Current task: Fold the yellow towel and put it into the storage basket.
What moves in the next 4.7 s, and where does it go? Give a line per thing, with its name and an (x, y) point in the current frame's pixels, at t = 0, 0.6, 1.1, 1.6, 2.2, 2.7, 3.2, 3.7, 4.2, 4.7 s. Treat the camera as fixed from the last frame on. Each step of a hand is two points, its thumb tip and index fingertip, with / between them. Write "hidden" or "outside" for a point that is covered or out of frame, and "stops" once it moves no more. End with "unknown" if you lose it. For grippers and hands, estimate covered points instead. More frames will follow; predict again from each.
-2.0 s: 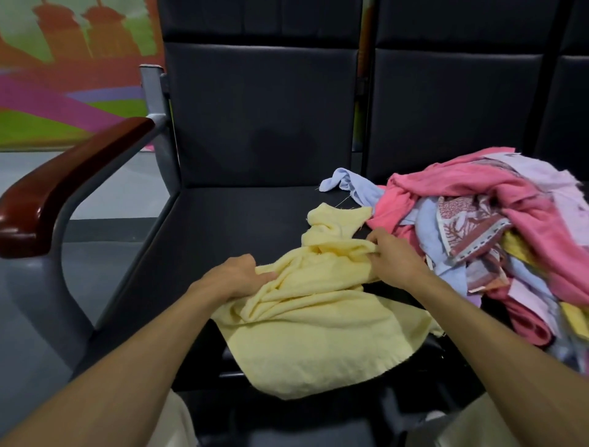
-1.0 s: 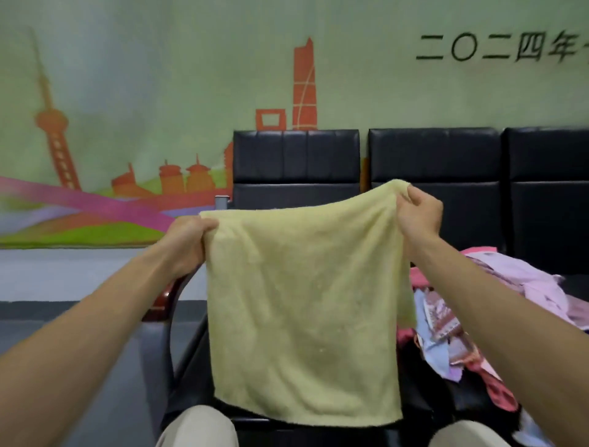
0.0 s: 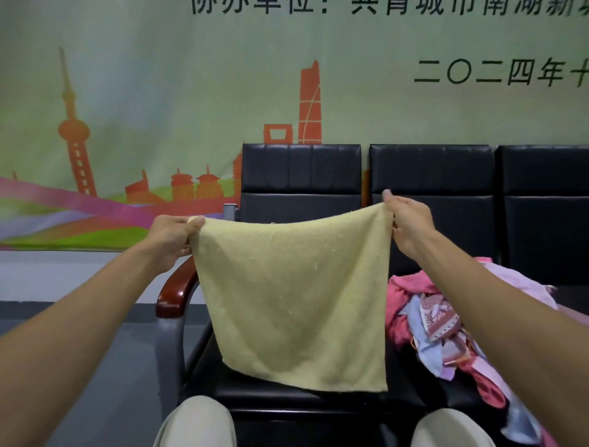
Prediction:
pale yellow towel: (296, 300) (294, 295) (305, 313) (298, 354) (306, 380) (304, 395) (299, 381) (302, 373) (303, 342) (302, 337)
left hand: (206, 219)/(207, 227) (208, 227)/(203, 225) (200, 229)/(209, 232) (211, 265)/(216, 264) (225, 308)/(228, 313) (223, 322)/(218, 330) (227, 313)/(227, 317) (253, 307)/(252, 304) (273, 331)/(277, 325) (246, 377)/(248, 377)
right hand: (380, 197)/(379, 199) (383, 218)/(372, 215) (396, 220)/(392, 218) (387, 264)/(378, 260) (379, 296)/(372, 298) (393, 309)/(390, 307) (381, 314)/(375, 317) (354, 309)/(350, 310) (342, 324)/(340, 320) (373, 381)/(367, 374)

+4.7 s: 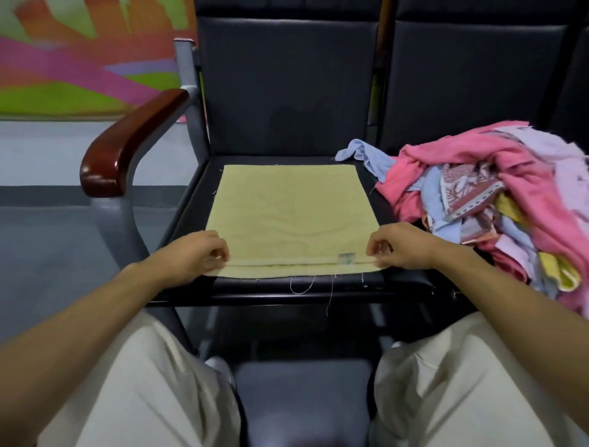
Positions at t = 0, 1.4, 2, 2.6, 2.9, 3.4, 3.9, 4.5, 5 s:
pale yellow towel: (293, 218) (292, 214) (289, 215) (290, 218) (290, 241) (291, 226) (286, 228) (303, 221) (322, 218)
left hand: (224, 264)/(226, 263) (229, 230)/(223, 232) (216, 225)/(211, 231) (212, 219)/(211, 218) (205, 220)/(213, 227) (221, 181)/(229, 180) (227, 211)/(205, 220) (275, 177)/(273, 182) (359, 208)/(353, 198)
right hand: (376, 263)/(369, 256) (367, 239)/(365, 241) (360, 240)/(363, 238) (378, 214)/(376, 218) (369, 236)/(371, 240) (358, 181)/(355, 185) (316, 206)/(317, 208) (347, 196)/(342, 196) (395, 207)/(387, 203)

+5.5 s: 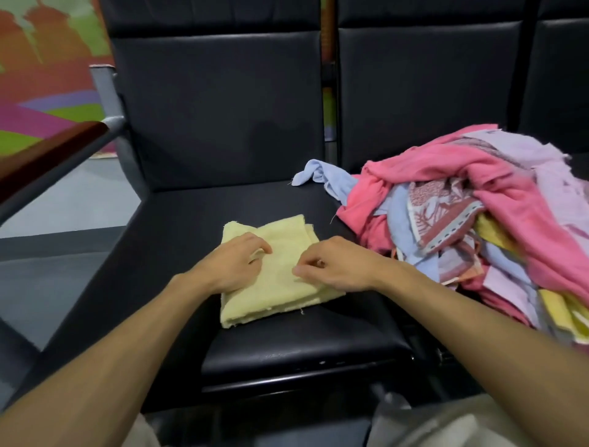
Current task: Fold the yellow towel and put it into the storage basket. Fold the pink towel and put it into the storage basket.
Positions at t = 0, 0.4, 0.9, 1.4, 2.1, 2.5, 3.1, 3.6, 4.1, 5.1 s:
pale yellow towel: (278, 272) (235, 283) (227, 273) (231, 280) (244, 285) (243, 296) outside outside outside hidden
left hand: (257, 259)/(270, 254) (211, 298)/(209, 287) (191, 325)/(203, 282) (187, 314)/(194, 298) (209, 265)/(182, 277) (209, 276)/(205, 235) outside outside outside (268, 267)/(275, 263)
right hand: (294, 266)/(307, 276) (252, 259)/(261, 269) (261, 338)/(258, 289) (276, 282)/(277, 281) (283, 273)/(273, 267) (287, 306)/(265, 287) outside outside outside (351, 252)/(347, 256)

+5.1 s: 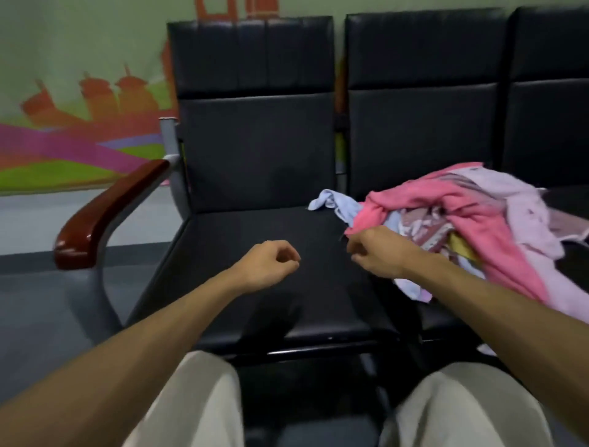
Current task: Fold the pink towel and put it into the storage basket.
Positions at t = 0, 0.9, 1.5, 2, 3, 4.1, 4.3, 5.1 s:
pink towel: (479, 226) (408, 226) (308, 288) (298, 281) (326, 279) (265, 294) (263, 287) (246, 262)
left hand: (298, 262)/(302, 261) (351, 187)/(370, 209) (231, 253)/(237, 241) (229, 260)/(231, 261) (256, 243)/(259, 250) (189, 237)/(202, 245) (177, 236)/(190, 239) (139, 202)/(149, 197)
right hand: (355, 255)/(353, 258) (381, 197)/(368, 191) (310, 271)/(308, 264) (283, 257)/(292, 267) (316, 257)/(318, 245) (303, 231)/(305, 240) (298, 249)/(296, 236) (329, 195)/(325, 171)

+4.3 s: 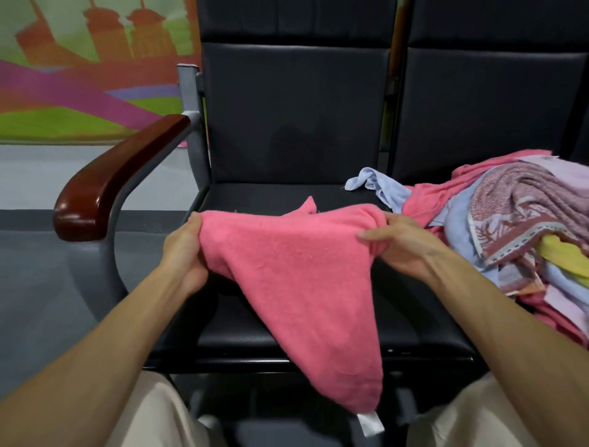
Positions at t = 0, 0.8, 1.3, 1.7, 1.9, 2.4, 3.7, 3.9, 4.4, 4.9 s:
pink towel: (313, 286) (315, 257) (328, 241) (317, 245) (322, 253) (302, 253) (302, 310) (301, 305) (300, 276) (302, 279)
left hand: (202, 211)/(216, 215) (164, 162)/(177, 156) outside (59, 44)/(69, 25) (97, 64)/(98, 59) (45, 36)/(44, 28) (206, 214)/(212, 214) (218, 215)/(223, 218) (250, 263)/(252, 259) (224, 344)/(232, 330)
right hand: (353, 240)/(348, 222) (420, 174)/(418, 140) outside (542, 68)/(526, 39) (527, 104)/(509, 56) (519, 61)/(523, 50) (385, 211)/(380, 213) (372, 219)/(367, 218) (365, 250)/(366, 248) (406, 371)/(388, 324)

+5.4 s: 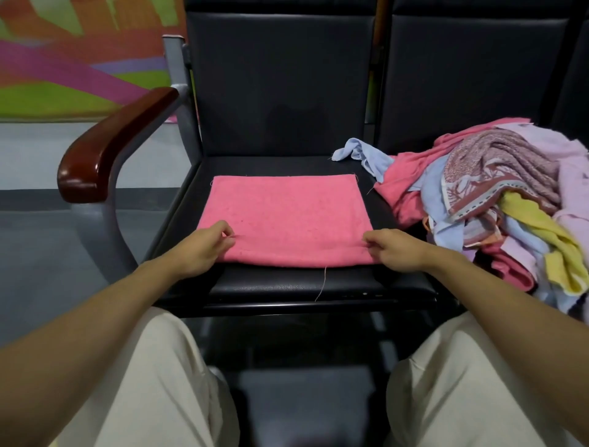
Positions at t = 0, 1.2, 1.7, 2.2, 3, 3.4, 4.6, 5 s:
pink towel: (288, 221) (277, 236) (285, 224) (278, 227) (320, 228) (328, 232) (292, 230) (297, 216)
left hand: (234, 240)/(230, 242) (190, 197)/(191, 199) (212, 180)/(212, 182) (219, 216)/(196, 224) (308, 177)/(308, 175) (367, 208)/(355, 205) (257, 259)/(272, 237) (263, 223)/(262, 228)
right hand: (372, 249)/(373, 253) (361, 210)/(358, 214) (350, 184)/(346, 187) (333, 205)/(333, 192) (378, 205)/(378, 210) (378, 206)/(376, 212) (307, 255)/(313, 241) (328, 237)/(328, 230)

